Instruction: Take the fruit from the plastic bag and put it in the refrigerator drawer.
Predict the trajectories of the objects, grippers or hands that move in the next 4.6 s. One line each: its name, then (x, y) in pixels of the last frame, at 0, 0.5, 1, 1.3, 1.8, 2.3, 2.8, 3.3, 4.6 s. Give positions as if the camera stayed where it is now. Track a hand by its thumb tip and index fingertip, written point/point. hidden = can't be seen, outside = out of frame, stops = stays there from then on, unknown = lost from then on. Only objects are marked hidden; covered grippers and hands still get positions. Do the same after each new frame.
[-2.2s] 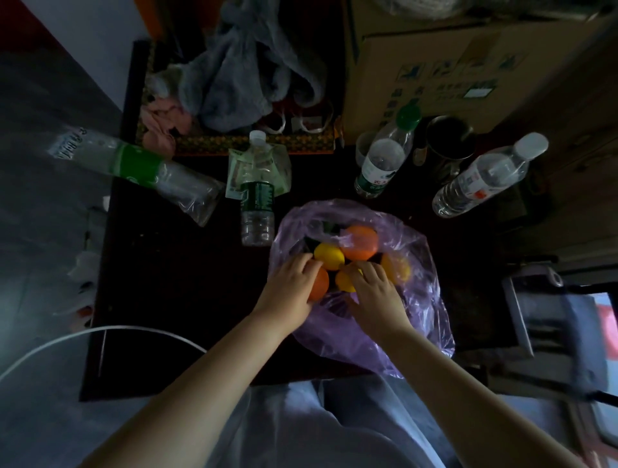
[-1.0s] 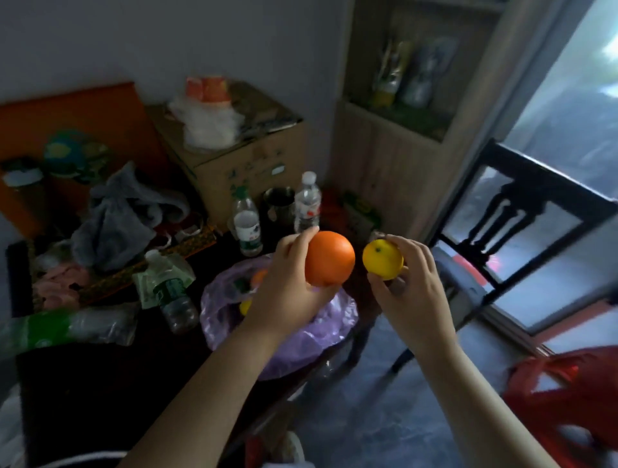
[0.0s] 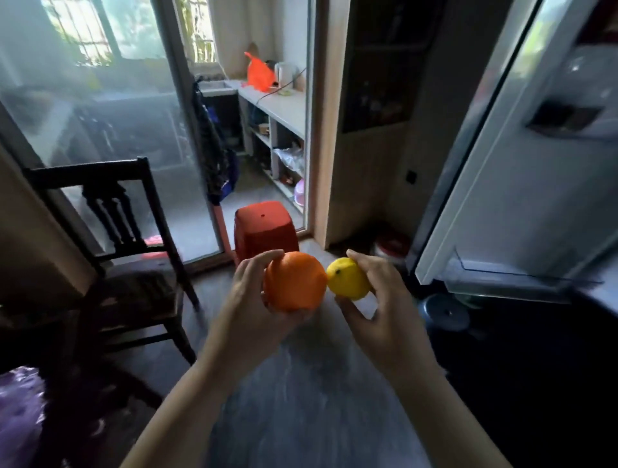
orange: (295, 282) outside outside outside outside outside outside outside outside
yellow lemon: (348, 278) outside outside outside outside outside outside outside outside
left hand: (316, 315)/(288, 251) outside outside outside outside outside outside outside outside
right hand: (329, 294)/(346, 249) outside outside outside outside outside outside outside outside

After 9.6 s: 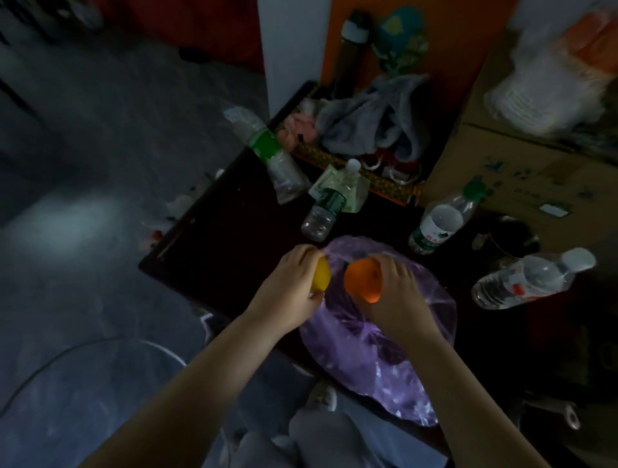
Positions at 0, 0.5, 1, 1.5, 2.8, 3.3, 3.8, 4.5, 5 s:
yellow lemon: (320, 274) (49, 336) outside outside hidden hidden hidden hidden hidden
orange: (364, 279) (112, 311) outside outside hidden hidden hidden hidden hidden
left hand: (319, 294)/(323, 254) (61, 355)/(36, 302) outside unknown
right hand: (351, 295)/(370, 257) (91, 346)/(95, 279) outside outside unknown

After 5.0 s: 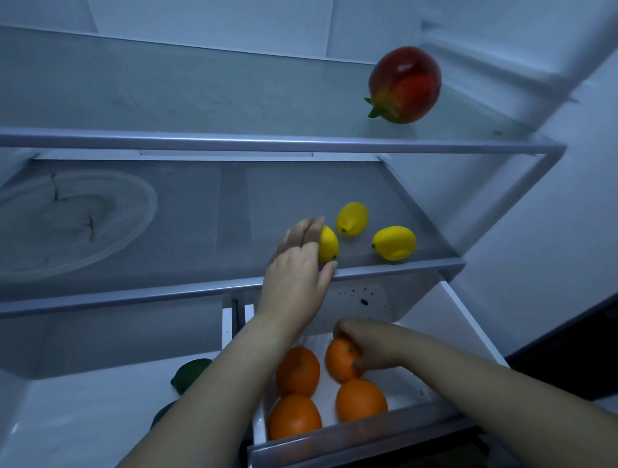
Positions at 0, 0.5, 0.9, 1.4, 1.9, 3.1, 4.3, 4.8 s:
left hand: (334, 259)/(319, 216) (322, 258)/(317, 221) (305, 254)/(284, 201) outside/(137, 447) unknown
right hand: (351, 366)/(333, 331) (350, 363)/(334, 323) (351, 320)/(340, 294) outside/(284, 380) unknown

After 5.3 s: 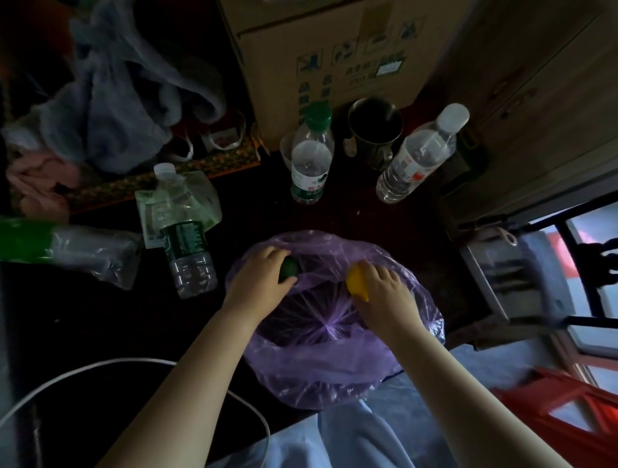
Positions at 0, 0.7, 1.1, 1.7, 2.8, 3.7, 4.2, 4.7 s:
green lime: (287, 269) (306, 270) (347, 383) hidden hidden hidden hidden hidden
yellow lemon: (359, 281) (383, 290) (448, 401) hidden hidden hidden hidden hidden
left hand: (294, 275)/(288, 248) (318, 285)/(315, 237) (357, 409)/(370, 348) unknown
right hand: (355, 294)/(360, 261) (375, 309)/(391, 266) (437, 437)/(472, 380) unknown

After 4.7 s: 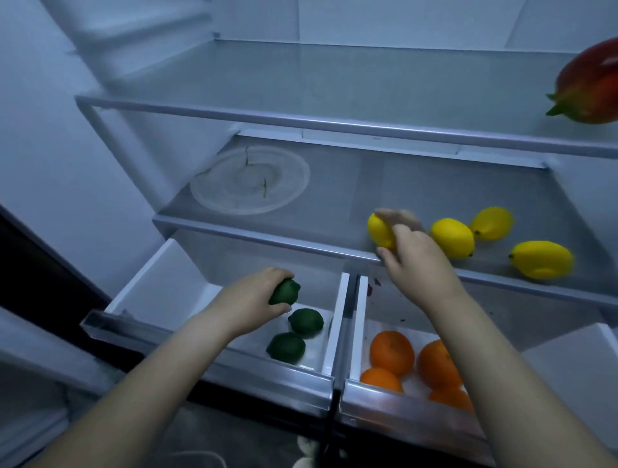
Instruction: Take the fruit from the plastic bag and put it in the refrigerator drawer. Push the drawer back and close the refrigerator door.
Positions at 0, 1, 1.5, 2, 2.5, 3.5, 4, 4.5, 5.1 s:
green lime: (284, 292) (276, 307) (277, 316) (276, 314) (279, 315) (262, 336) stops
clear-fronted refrigerator drawer: (227, 343) (227, 343) (227, 343) (227, 343) (227, 343) (227, 343) (227, 343) (227, 343) (217, 332)
left hand: (292, 301)/(295, 268) (278, 317)/(281, 298) (277, 323)/(285, 305) (274, 328)/(286, 301) (276, 328)/(289, 300) (317, 427)/(309, 363) (309, 450)/(306, 373) (317, 432)/(307, 367) (325, 394)/(314, 346)
right hand: (381, 246)/(382, 217) (379, 251)/(384, 242) (379, 249)/(381, 223) (374, 244)/(382, 205) (369, 251)/(382, 214) (400, 443)/(424, 377) outside/(407, 401) (366, 450)/(412, 396) (381, 407)/(409, 372)

